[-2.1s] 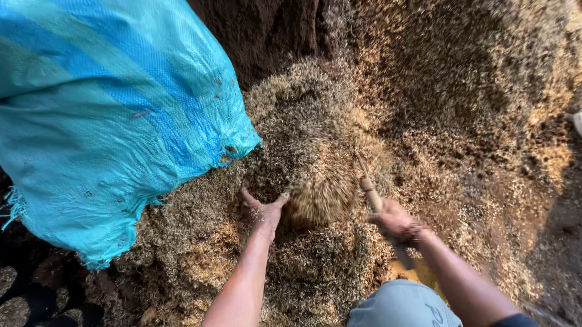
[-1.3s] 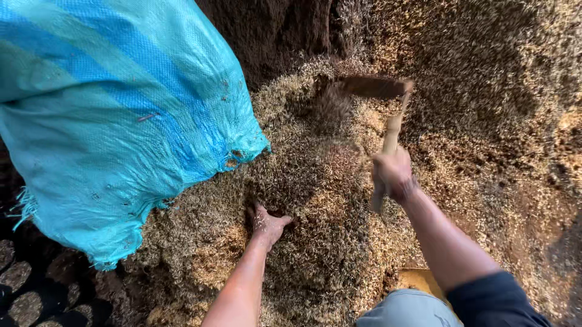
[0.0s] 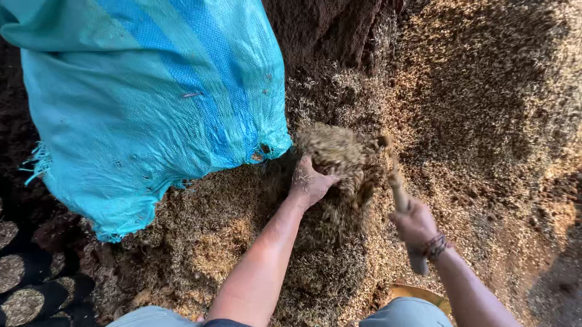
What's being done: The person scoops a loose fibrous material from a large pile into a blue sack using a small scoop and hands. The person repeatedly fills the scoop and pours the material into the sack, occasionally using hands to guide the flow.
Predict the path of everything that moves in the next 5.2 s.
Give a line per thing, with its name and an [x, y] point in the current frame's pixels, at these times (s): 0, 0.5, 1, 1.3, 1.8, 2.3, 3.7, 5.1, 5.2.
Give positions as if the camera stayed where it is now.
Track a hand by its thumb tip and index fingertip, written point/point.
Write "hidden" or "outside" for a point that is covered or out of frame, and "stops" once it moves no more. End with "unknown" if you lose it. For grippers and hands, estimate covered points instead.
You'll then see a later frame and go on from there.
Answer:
small hoe with wooden handle: [397, 189] [364, 201] [227, 197] [264, 220] [404, 161] [438, 215] [432, 268] [405, 265] [381, 277]
left hand: [332, 174]/[318, 157] [258, 221]/[224, 230] [182, 233]/[156, 256] [215, 217]/[193, 226] [294, 176]/[277, 161] [297, 210]/[263, 207] [293, 257]/[288, 265] [324, 219]/[284, 222] [326, 222]/[294, 229]
right hand: [393, 216]/[396, 215] [368, 233]/[368, 227] [263, 197]/[267, 199] [288, 219]/[298, 211] [412, 197]/[421, 191] [420, 239]/[427, 239] [408, 283]/[412, 287] [386, 278]/[389, 280] [375, 276]/[374, 281]

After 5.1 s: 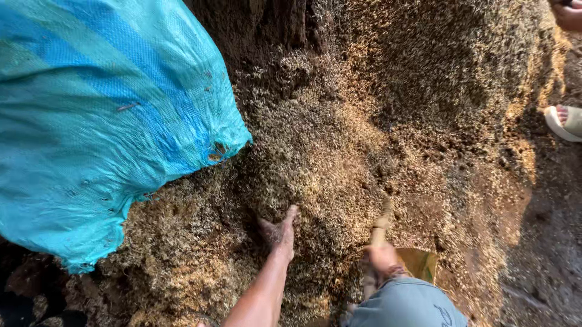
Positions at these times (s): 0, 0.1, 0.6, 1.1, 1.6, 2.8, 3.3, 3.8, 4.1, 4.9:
small hoe with wooden handle: [381, 227] [360, 245] [382, 120] [404, 162] [354, 222] [369, 256] [357, 168] [337, 305] [356, 251] [298, 237]
left hand: [293, 204]/[257, 214] [296, 206]/[270, 218] [270, 175]/[249, 179] [267, 208]/[231, 222] [282, 190]/[263, 199] [285, 244]/[291, 254] [268, 190]/[272, 204] [234, 216]/[235, 224] [236, 217]/[237, 222] [195, 233]/[189, 241]
right hand: [366, 244]/[370, 245] [354, 245]/[354, 249] [362, 157]/[368, 151] [383, 188]/[392, 187] [350, 236]/[354, 232] [367, 285]/[372, 279] [368, 201]/[373, 180] [348, 301]/[343, 286] [369, 250]/[363, 242] [290, 249]/[307, 231]

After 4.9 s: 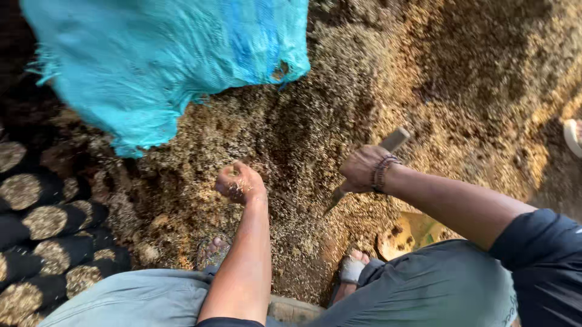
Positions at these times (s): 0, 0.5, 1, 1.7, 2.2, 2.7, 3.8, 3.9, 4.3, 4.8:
small hoe with wooden handle: [350, 182] [291, 142] [215, 147] [301, 137] [272, 223] [326, 144] [442, 134] [424, 158] [414, 158] [416, 184]
left hand: [236, 158]/[227, 166] [226, 170]/[208, 172] [161, 158]/[142, 175] [263, 146]/[254, 134] [200, 102]/[196, 99] [197, 136]/[199, 141] [333, 153]/[318, 163] [334, 154]/[320, 164] [354, 129]/[338, 132] [323, 145]/[314, 153]
right hand: [340, 190]/[359, 179] [304, 148]/[319, 144] [224, 153]/[245, 141] [306, 139]/[328, 145] [264, 235]/[285, 225] [322, 150]/[356, 158] [402, 154]/[407, 156] [394, 165]/[398, 172] [400, 174]/[400, 172] [401, 187]/[399, 191]

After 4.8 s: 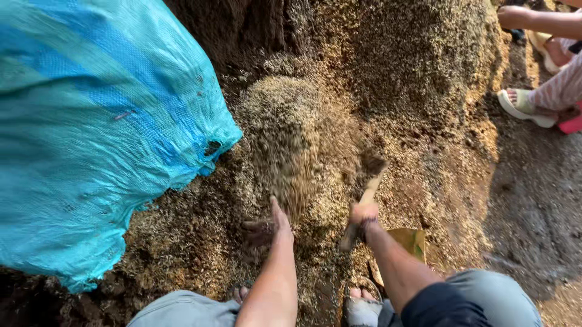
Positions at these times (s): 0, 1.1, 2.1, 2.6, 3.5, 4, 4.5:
small hoe with wooden handle: [368, 193] [332, 160] [420, 129] [409, 197] [417, 211] [378, 212] [381, 200]
left hand: [271, 192]/[271, 199] [266, 180]/[243, 199] [291, 196]/[269, 209] [301, 224]/[278, 247] [306, 226]/[279, 247] [307, 187]/[306, 193] [304, 193]/[280, 200]
right hand: [357, 201]/[357, 205] [336, 190]/[340, 185] [410, 156]/[417, 154] [393, 213]/[398, 213] [394, 227]/[395, 230] [383, 243]/[384, 235] [383, 230]/[386, 221]

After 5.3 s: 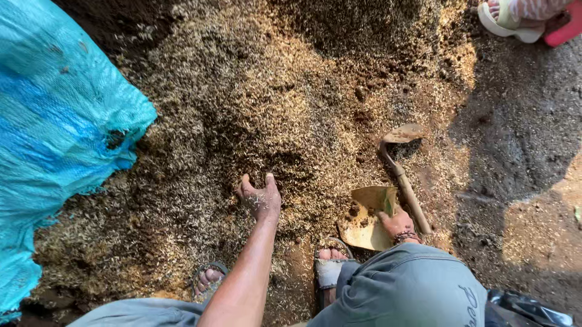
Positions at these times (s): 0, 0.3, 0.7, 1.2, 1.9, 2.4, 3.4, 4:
yellow plastic scoop: [366, 218] [373, 197] [395, 220] [311, 174] [389, 192] [382, 35] [348, 156] [379, 165]
left hand: [271, 176]/[245, 176] [280, 179]/[258, 175] [264, 173]/[222, 168] [281, 164]/[243, 163] [270, 167]/[245, 155] [262, 183]/[238, 178] [266, 127]/[245, 111] [257, 178]/[238, 167]
right hand: [381, 212]/[394, 199] [396, 199]/[411, 183] [404, 225]/[421, 221] [319, 180]/[318, 173] [377, 143]/[360, 147] [350, 47]/[386, 38] [351, 164]/[346, 163] [363, 142]/[348, 146]

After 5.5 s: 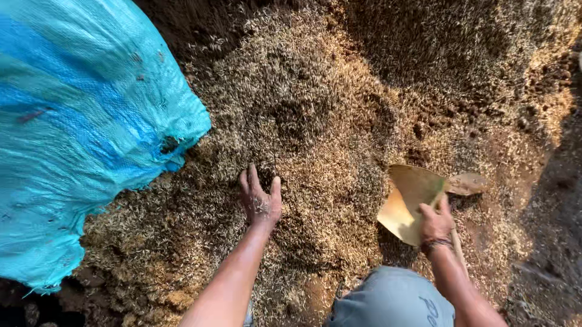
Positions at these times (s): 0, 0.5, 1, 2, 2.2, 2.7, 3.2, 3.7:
yellow plastic scoop: [411, 202] [323, 191] [379, 171] [313, 155] [367, 125] [334, 139] [447, 139] [443, 130]
left hand: [278, 181]/[248, 167] [299, 178]/[277, 165] [278, 191]/[261, 175] [292, 206]/[258, 187] [294, 205]/[259, 187] [291, 212]/[261, 191] [289, 214]/[264, 196] [289, 206]/[259, 189]
right hand: [422, 206]/[442, 191] [344, 191]/[338, 183] [412, 151]/[400, 142] [334, 174]/[317, 152] [374, 116]/[383, 108] [345, 157]/[341, 124] [469, 140]/[485, 117] [456, 126]/[465, 104]

